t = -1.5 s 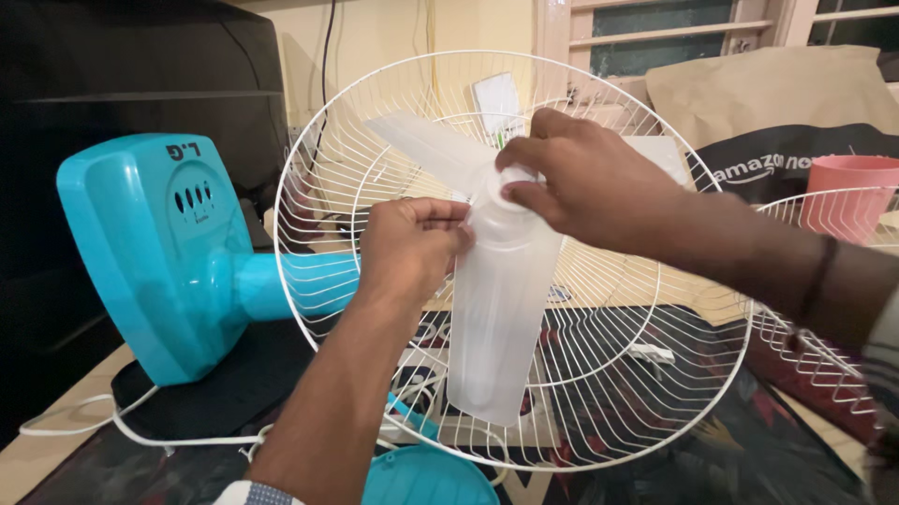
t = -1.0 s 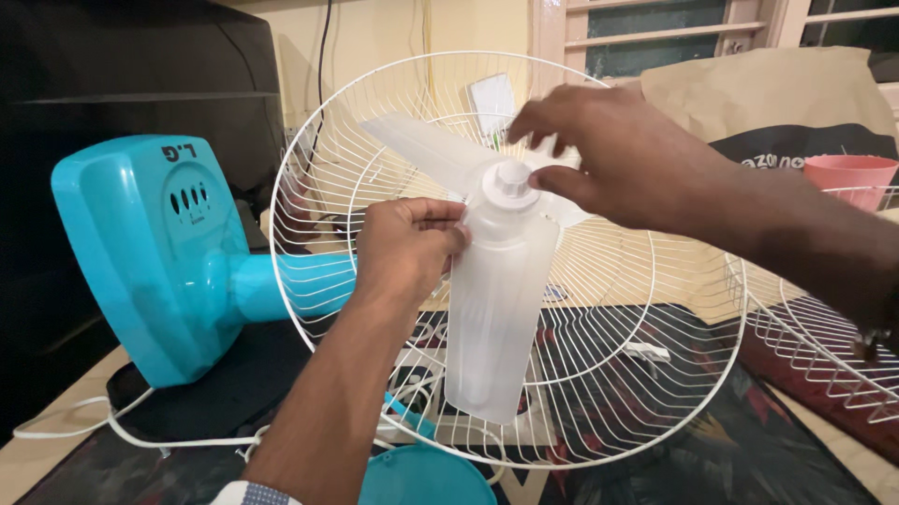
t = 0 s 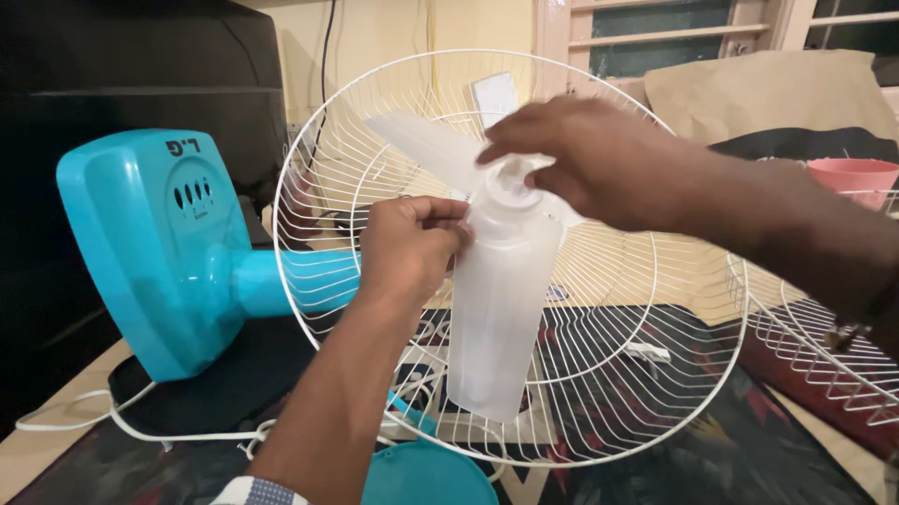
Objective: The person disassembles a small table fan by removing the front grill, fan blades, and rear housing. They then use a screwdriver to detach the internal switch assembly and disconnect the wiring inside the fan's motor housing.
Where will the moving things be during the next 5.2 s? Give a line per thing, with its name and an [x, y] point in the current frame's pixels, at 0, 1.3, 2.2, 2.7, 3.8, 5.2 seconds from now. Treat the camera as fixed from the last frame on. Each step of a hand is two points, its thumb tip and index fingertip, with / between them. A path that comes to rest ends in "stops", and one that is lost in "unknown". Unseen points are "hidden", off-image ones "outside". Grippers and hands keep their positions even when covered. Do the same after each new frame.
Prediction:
white round blade cap: [514, 182] [512, 186] [518, 195] [518, 187] [507, 434] [747, 405]
left hand: [468, 233]/[470, 215] [468, 234]/[465, 215] [471, 234]/[470, 220] [472, 236]/[471, 219] [471, 237]/[468, 218] [537, 243]/[463, 201]
right hand: [532, 184]/[491, 156] [522, 197]/[498, 174] [531, 195]/[491, 181] [515, 185]/[580, 194] [521, 433]/[518, 423] [795, 441]/[781, 409]

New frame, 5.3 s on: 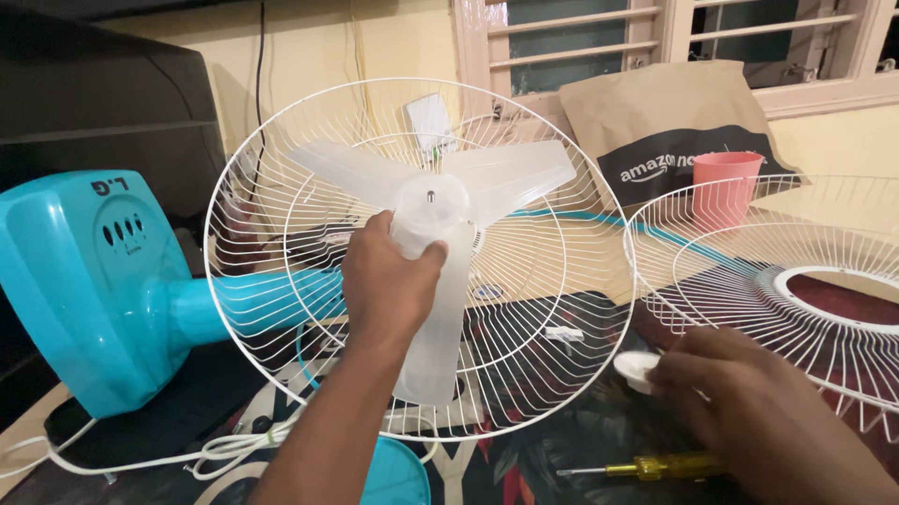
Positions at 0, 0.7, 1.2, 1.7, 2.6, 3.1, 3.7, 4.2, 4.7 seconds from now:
translucent three-blade fan propeller: [430, 215] [430, 216] [433, 217] [430, 212] [436, 209] [432, 207] [462, 190] [581, 134] [545, 182]
left hand: [442, 248]/[387, 216] [401, 241]/[397, 226] [396, 229]/[405, 232] [412, 222]/[408, 229] [407, 206]/[399, 226] [402, 207]/[398, 229] [407, 180]/[421, 215] [358, 199]/[371, 205] [415, 234]/[437, 244]
right hand: [674, 404]/[656, 382] [475, 182]/[478, 173] [401, 177]/[432, 178] [395, 182]/[415, 179] [387, 176]/[439, 187] [387, 169]/[430, 179] [425, 148]/[455, 150] [594, 102]/[613, 87] [584, 160]/[592, 151]

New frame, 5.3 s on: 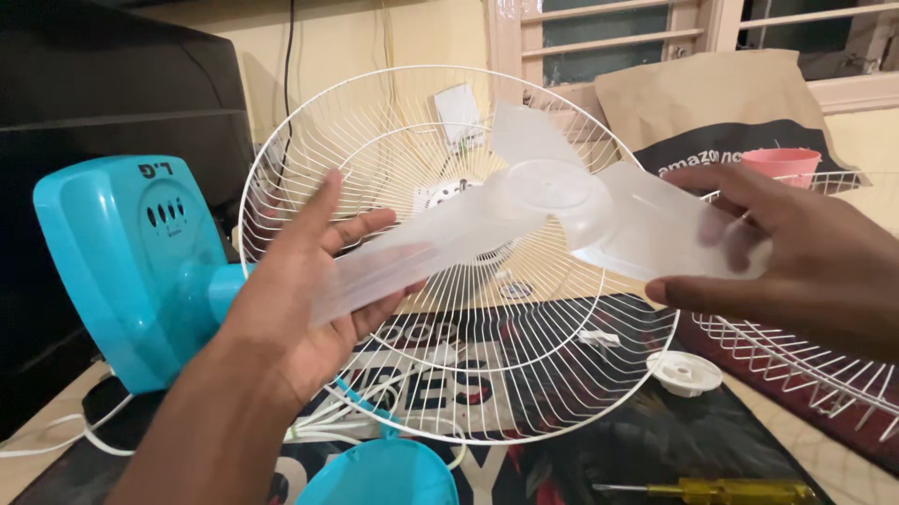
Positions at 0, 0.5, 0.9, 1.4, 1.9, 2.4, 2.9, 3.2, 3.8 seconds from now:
translucent three-blade fan propeller: [556, 199] [689, 156] [746, 169] [664, 198] [784, 191] [743, 292] [724, 302] [742, 305] [742, 305]
turquoise table fan body with rear grill: [330, 274] [330, 274] [345, 279] [359, 277] [374, 263] [376, 265] [364, 262] [364, 263] [353, 268]
left hand: [334, 181]/[395, 222] [267, 283]/[188, 264] [333, 308]/[335, 307] [338, 314]/[343, 303] [347, 282]/[350, 282] [355, 269]/[371, 271] [352, 265]/[374, 269] [364, 247]/[384, 256] [337, 281]/[327, 271]
right hand: [651, 300]/[686, 187] [732, 263]/[821, 194] [782, 263]/[884, 200] [737, 312]/[819, 234] outside outside [803, 298]/[819, 283] [559, 342]/[559, 248] [513, 327]/[478, 268]

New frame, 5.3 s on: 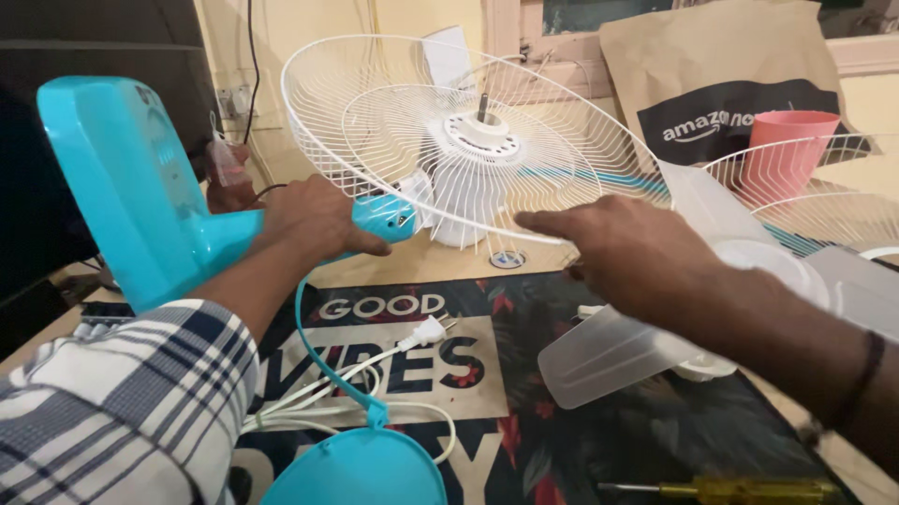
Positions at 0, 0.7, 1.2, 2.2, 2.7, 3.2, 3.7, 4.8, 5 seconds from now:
turquoise table fan body with rear grill: [372, 220] [372, 215] [368, 220] [349, 224] [370, 220] [380, 221] [391, 211] [430, 218] [435, 221]
left hand: [386, 257]/[334, 222] [394, 247]/[352, 208] [410, 275]/[368, 225] [238, 301]/[169, 288] [249, 260]/[213, 272] [277, 278]/[241, 278] [325, 251]/[291, 250] [546, 302]/[517, 280] [552, 311]/[519, 287]
right hand: [567, 276]/[523, 218] [582, 271]/[539, 205] [607, 250]/[592, 200] [468, 260]/[491, 252] [519, 211]/[546, 189] [547, 210]/[551, 188] [557, 194]/[576, 174] [596, 213]/[629, 144] [584, 225]/[619, 149]

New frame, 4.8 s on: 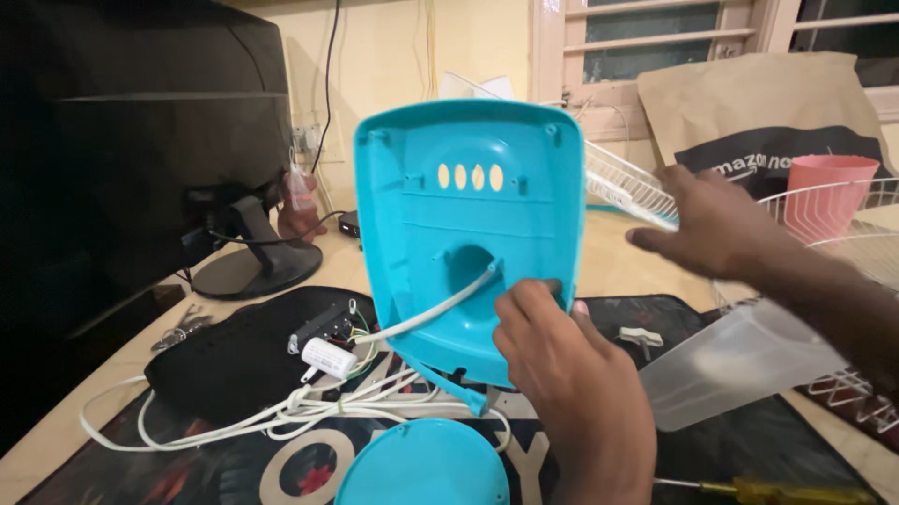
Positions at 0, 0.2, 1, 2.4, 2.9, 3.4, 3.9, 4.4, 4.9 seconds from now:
turquoise table fan body with rear grill: [478, 236] [486, 235] [494, 246] [555, 245] [547, 254] [547, 254] [547, 254] [586, 248] [649, 252]
black switch assembly with white buttons: [322, 328] [322, 328] hidden hidden [347, 327] [348, 299] [358, 295] [549, 285] [631, 235]
left hand: [583, 314]/[557, 292] [589, 322]/[558, 299] [446, 215]/[434, 211] [458, 254]/[434, 226] [366, 343]/[345, 348] [370, 327]/[357, 286] [377, 320]/[371, 274] [515, 299]/[530, 260] [581, 256]/[593, 211]
right hand: [632, 238]/[666, 174] [620, 246]/[655, 178] [605, 216]/[634, 216] [665, 185]/[706, 146] [705, 234]/[737, 216] [623, 322]/[630, 313] [671, 236]/[761, 173] [665, 241]/[673, 213] [801, 226]/[880, 171]

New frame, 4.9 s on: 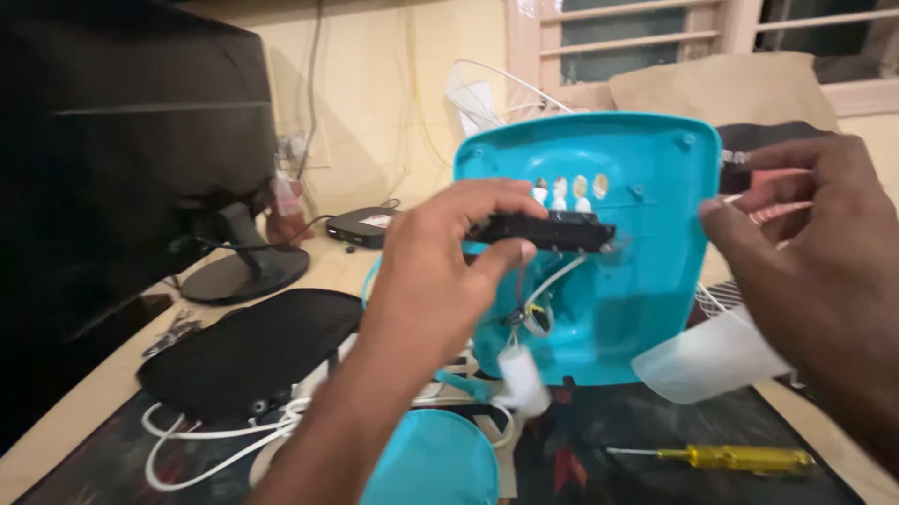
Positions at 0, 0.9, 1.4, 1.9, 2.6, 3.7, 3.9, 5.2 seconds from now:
turquoise table fan body with rear grill: [583, 245] [545, 253] stops
black switch assembly with white buttons: [545, 229] [542, 221] [540, 207] [601, 177] [627, 183] [557, 207] [557, 205] [551, 199]
white power cord: [274, 428] [274, 428] [274, 428] [367, 376] [282, 426] [307, 418] stops
left hand: [526, 252]/[532, 211] [525, 246]/[531, 201] [400, 301]/[406, 258] [384, 356]/[382, 358] [517, 305]/[503, 333] [495, 214]/[508, 213] [495, 213]/[503, 209] [497, 201]/[491, 221]
right hand: [715, 217]/[775, 168] [585, 240]/[586, 212] [590, 218]/[597, 198] [650, 184]/[665, 170] [679, 192]/[694, 182] [634, 200]/[623, 200] [630, 198]/[623, 198] [606, 185]/[619, 191]

